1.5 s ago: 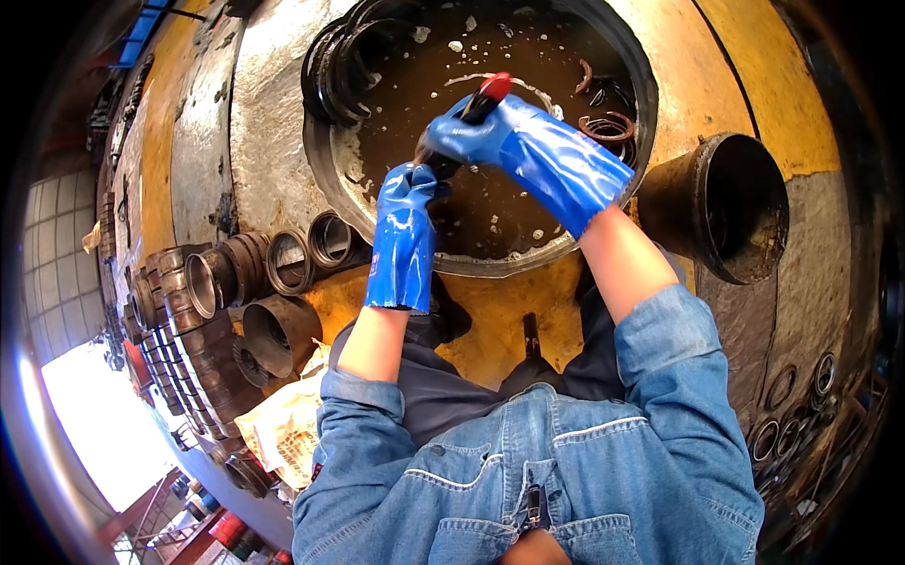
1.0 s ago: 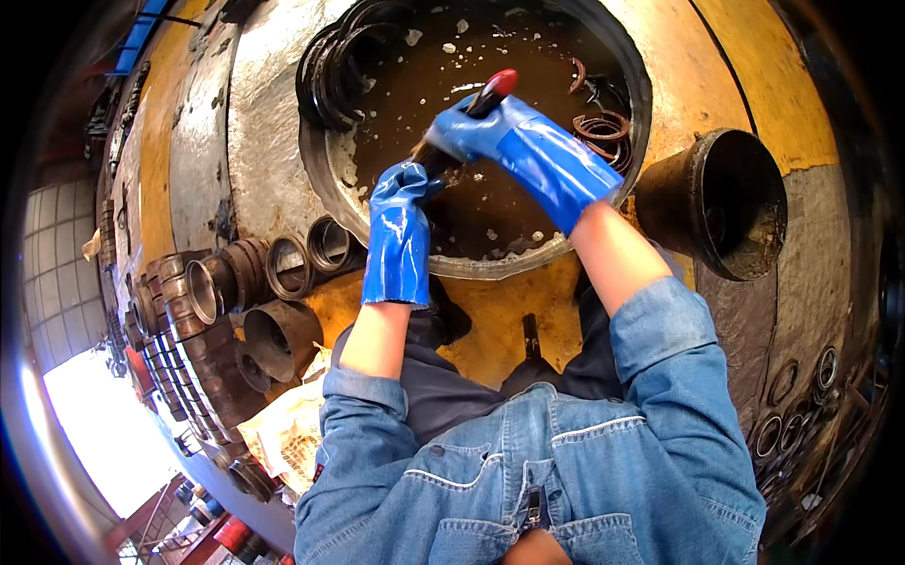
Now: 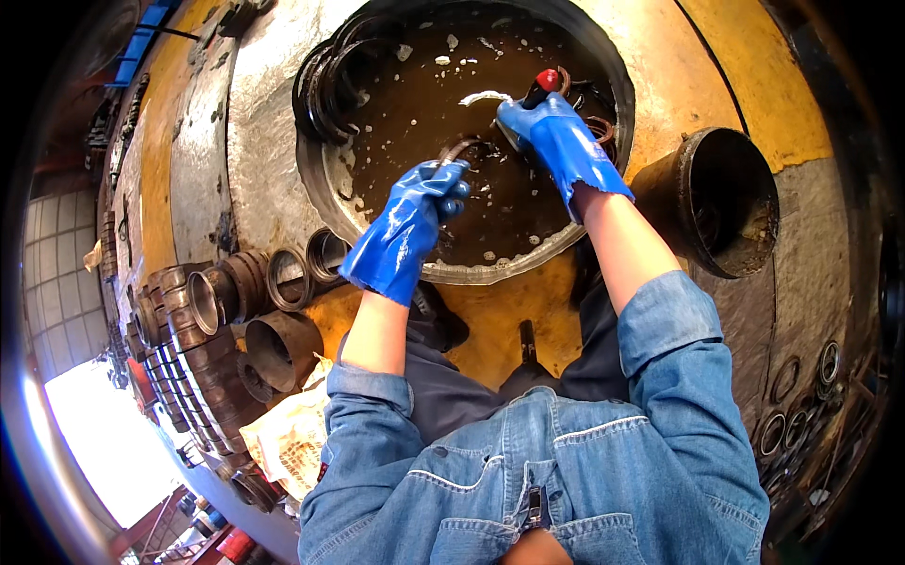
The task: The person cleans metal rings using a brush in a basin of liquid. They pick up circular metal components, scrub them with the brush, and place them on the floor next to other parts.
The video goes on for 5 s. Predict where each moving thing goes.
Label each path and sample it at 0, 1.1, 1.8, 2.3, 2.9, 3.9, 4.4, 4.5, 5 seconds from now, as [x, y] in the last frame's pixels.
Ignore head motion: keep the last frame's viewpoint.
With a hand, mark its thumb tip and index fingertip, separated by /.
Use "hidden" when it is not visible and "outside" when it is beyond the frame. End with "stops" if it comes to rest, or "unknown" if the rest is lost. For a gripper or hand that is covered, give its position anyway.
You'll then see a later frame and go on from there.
brush with red-tipped black handle: [529, 105] [471, 118] [496, 124] [442, 146] [459, 166] [492, 151] [465, 178] [471, 148] [488, 127]
bunch of thin metal rings: [467, 167] [442, 177] [453, 168] [401, 159] [436, 155] [474, 190] [453, 214] [448, 213] [449, 206]
left hand: [450, 164]/[459, 164] [414, 190]/[412, 177] [433, 170]/[439, 167] [361, 150]/[380, 141] [389, 154]/[414, 150] [440, 175]/[444, 143] [408, 192]/[419, 178] [411, 194]/[424, 184] [432, 195]/[439, 182]
right hand: [508, 114]/[517, 127] [452, 126]/[468, 143] [492, 139]/[505, 139] [429, 141]/[428, 129] [430, 183]/[437, 182] [469, 177]/[491, 185] [459, 191]/[476, 184] [456, 163]/[475, 164] [475, 130]/[487, 148]

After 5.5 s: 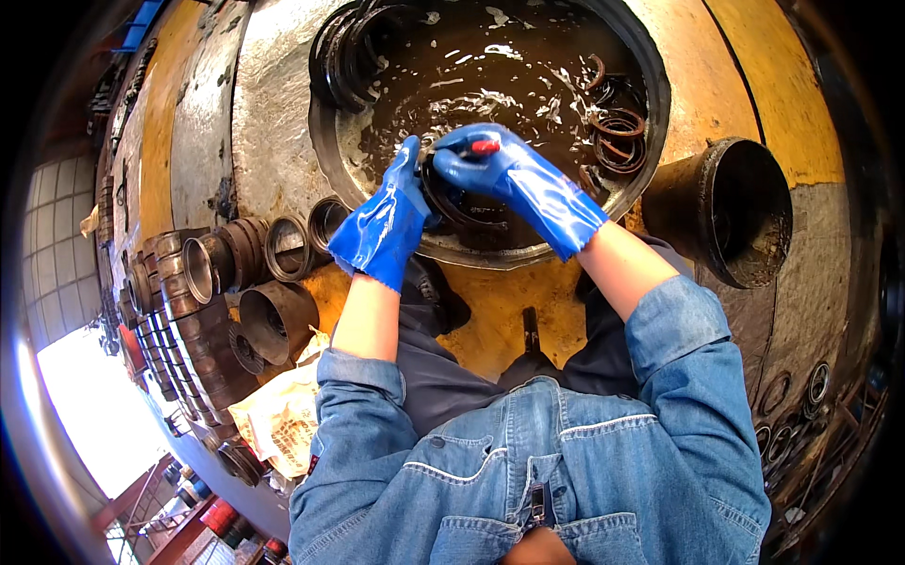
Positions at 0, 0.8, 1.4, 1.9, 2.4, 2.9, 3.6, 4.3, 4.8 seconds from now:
brush with red-tipped black handle: [464, 153] [517, 199] [470, 174] [512, 181] [557, 106] [490, 108] [521, 111] [517, 95] [504, 94]
bunch of thin metal rings: [461, 189] [473, 190] [461, 191] [466, 182] [470, 160] [456, 170] [468, 174] [452, 172] [453, 170]
left hand: [414, 141]/[448, 148] [432, 151]/[456, 151] [409, 137]/[442, 141] [443, 155]/[462, 152] [443, 141]/[466, 142] [440, 170]/[448, 161] [446, 153]/[460, 153] [427, 159]/[442, 157] [442, 163]/[446, 158]
right hand: [441, 162]/[445, 161] [519, 207]/[521, 200] [447, 188]/[444, 178] [518, 193]/[527, 187] [537, 110]/[549, 116] [474, 117]/[485, 121] [508, 112]/[523, 119] [501, 86]/[505, 107] [486, 96]/[490, 111]

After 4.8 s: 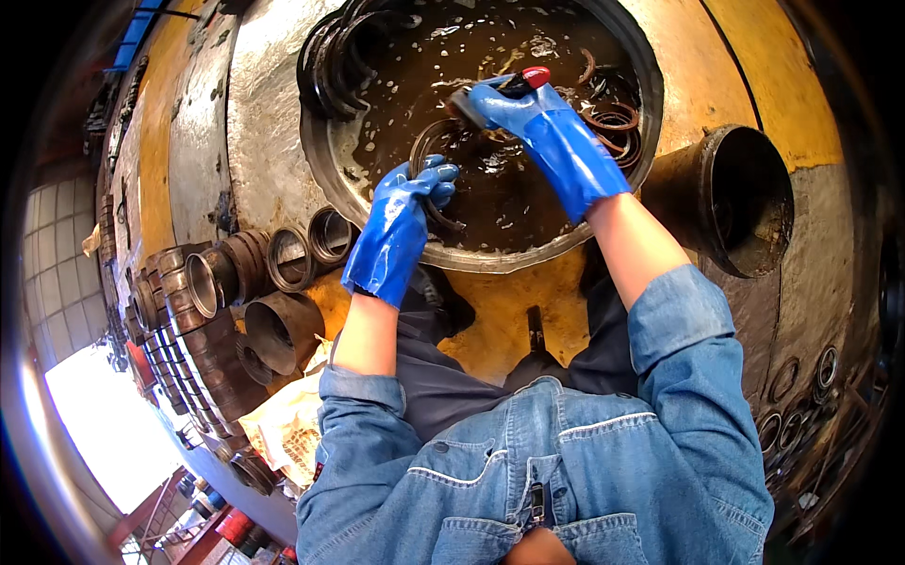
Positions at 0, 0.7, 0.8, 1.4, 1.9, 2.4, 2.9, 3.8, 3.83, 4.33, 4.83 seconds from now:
brush with red-tipped black handle: [495, 95] [541, 83] [560, 77] [462, 127] [469, 110] [557, 75] [463, 118] [507, 113] [509, 112] [552, 83] [508, 96]
bunch of thin metal rings: [448, 174] [482, 147] [484, 122] [453, 182] [452, 178] [479, 117] [446, 184] [460, 178] [462, 179] [467, 171] [453, 168]
left hand: [436, 168]/[441, 162] [462, 141]/[480, 144] [475, 140]/[483, 131] [438, 163]/[448, 156] [436, 165]/[444, 161] [482, 145]/[487, 130] [427, 164]/[442, 162] [446, 162]/[458, 159] [449, 160]/[463, 156] [443, 148]/[458, 150] [445, 165]/[450, 158]
right hand: [476, 98]/[482, 113] [531, 84]/[532, 96] [551, 86]/[553, 96] [442, 141]/[459, 148] [452, 121]/[469, 127] [554, 87]/[558, 102] [444, 125]/[459, 141] [491, 119]/[511, 125] [495, 115]/[512, 123] [538, 82]/[542, 98] [492, 103]/[501, 112]

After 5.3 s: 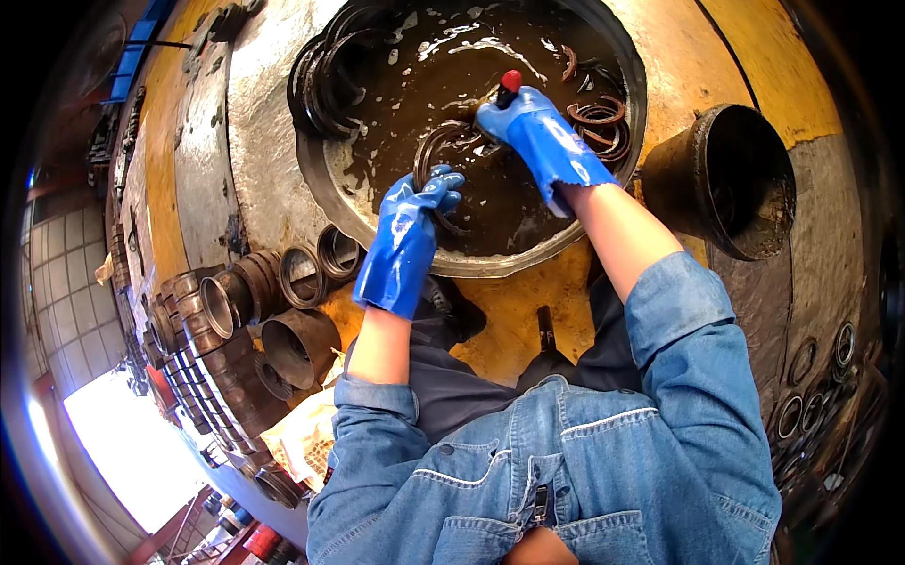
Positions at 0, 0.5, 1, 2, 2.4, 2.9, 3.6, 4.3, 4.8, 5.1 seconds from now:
brush with red-tipped black handle: [501, 103] [540, 78] [451, 124] [532, 77] [504, 86] [498, 109] [429, 137] [487, 135] [527, 97] [513, 111]
bunch of thin metal rings: [451, 175] [465, 120] [439, 189] [453, 131] [442, 180] [444, 178] [395, 167] [373, 163] [379, 161] [394, 151]
left hand: [439, 169]/[445, 166] [457, 156]/[461, 144] [430, 175]/[435, 170] [461, 151]/[465, 138] [426, 170]/[435, 169] [433, 171]/[440, 166] [348, 157]/[378, 139] [329, 159]/[368, 144] [295, 179]/[308, 161] [298, 177]/[309, 160]
right hand: [485, 110]/[499, 117] [531, 78]/[539, 93] [443, 130]/[455, 136] [524, 81]/[530, 100] [486, 88]/[488, 108] [488, 117]/[499, 125] [419, 139]/[410, 121] [466, 153]/[486, 157] [499, 87]/[494, 105] [479, 81]/[446, 120]

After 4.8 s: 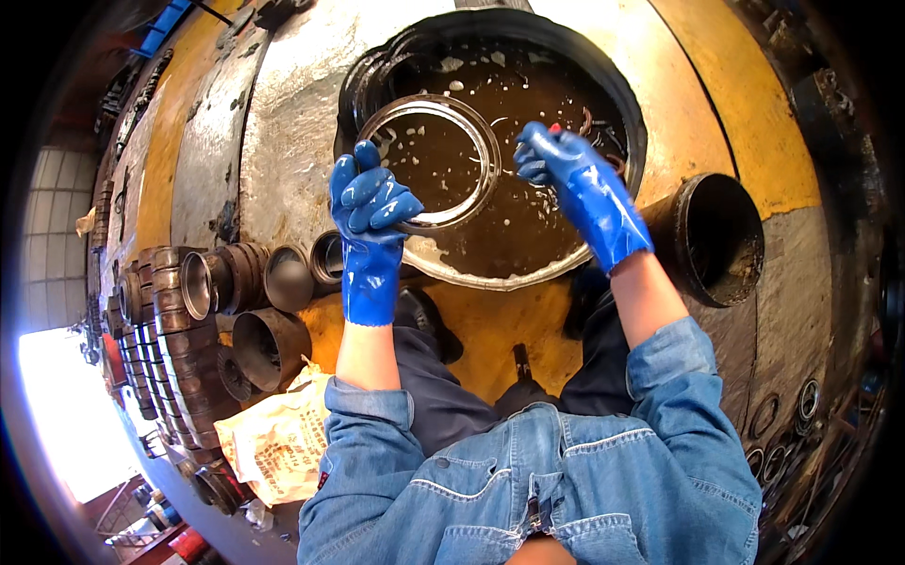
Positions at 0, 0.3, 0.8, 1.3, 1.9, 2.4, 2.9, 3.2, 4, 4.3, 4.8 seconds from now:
brush with red-tipped black handle: [552, 141] [537, 151] [531, 150] [533, 146] [529, 138] [526, 139] [525, 151] [523, 151] [537, 148] [528, 135] [525, 133]
bunch of thin metal rings: [427, 162] [436, 160] [438, 161] [455, 155] [455, 153] [452, 154] [453, 159] [456, 162] [473, 158] [460, 152] [463, 161]
left hand: [345, 159]/[370, 144] [349, 158]/[373, 142] [355, 157]/[403, 143] [357, 152]/[416, 143] [394, 158]/[415, 149] [395, 161]/[415, 156] [402, 166]/[418, 173] [405, 169]/[425, 176] [415, 165]/[437, 162] [412, 162]/[423, 159] [422, 174]/[425, 173]
right hand: [531, 128]/[522, 143] [514, 121]/[478, 148] [503, 137]/[484, 142] [515, 130]/[498, 135] [512, 130]/[498, 135] [515, 128]/[499, 141] [520, 120]/[490, 132] [517, 125]/[486, 134] [527, 127]/[512, 131] [512, 131]/[506, 139] [507, 136]/[502, 154]

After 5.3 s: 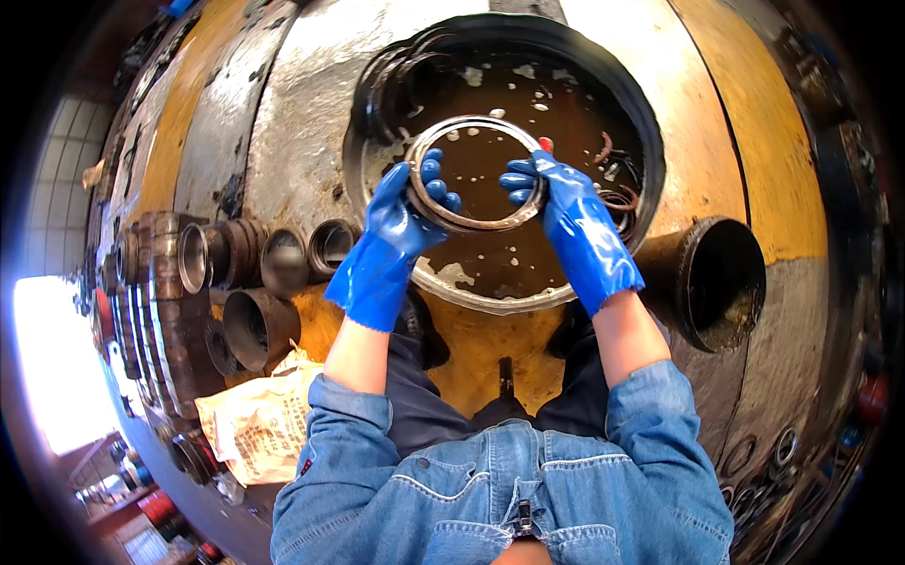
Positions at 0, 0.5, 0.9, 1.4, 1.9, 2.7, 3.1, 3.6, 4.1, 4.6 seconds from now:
brush with red-tipped black handle: [543, 158] [573, 158] [553, 153] [554, 155] [555, 157] [544, 157] [539, 157] [537, 158] [536, 154] [532, 152]
bunch of thin metal rings: [477, 174] [475, 170] [455, 158] [511, 129] [420, 143] [483, 154] [488, 155] [521, 127] [533, 157] [534, 170]
single thin metal ring: hidden hidden hidden hidden hidden hidden [492, 173] [292, 259] [332, 275] [335, 254]
left hand: [396, 168]/[430, 151] [387, 172]/[411, 152] [371, 158]/[402, 142] [367, 153]/[393, 141] [308, 138]/[330, 137] [442, 176]/[455, 175] [444, 186]/[452, 199] [263, 243]/[280, 225] [326, 294]/[341, 288] [324, 281]/[339, 275]
right hand: [537, 153]/[515, 159] [554, 156]/[525, 180] [507, 162]/[509, 168] [589, 103]/[552, 93] [524, 125]/[489, 158] [545, 128]/[533, 130] [553, 127]/[542, 126] [569, 124]/[560, 119] [581, 144]/[575, 144] [576, 157]/[574, 154]

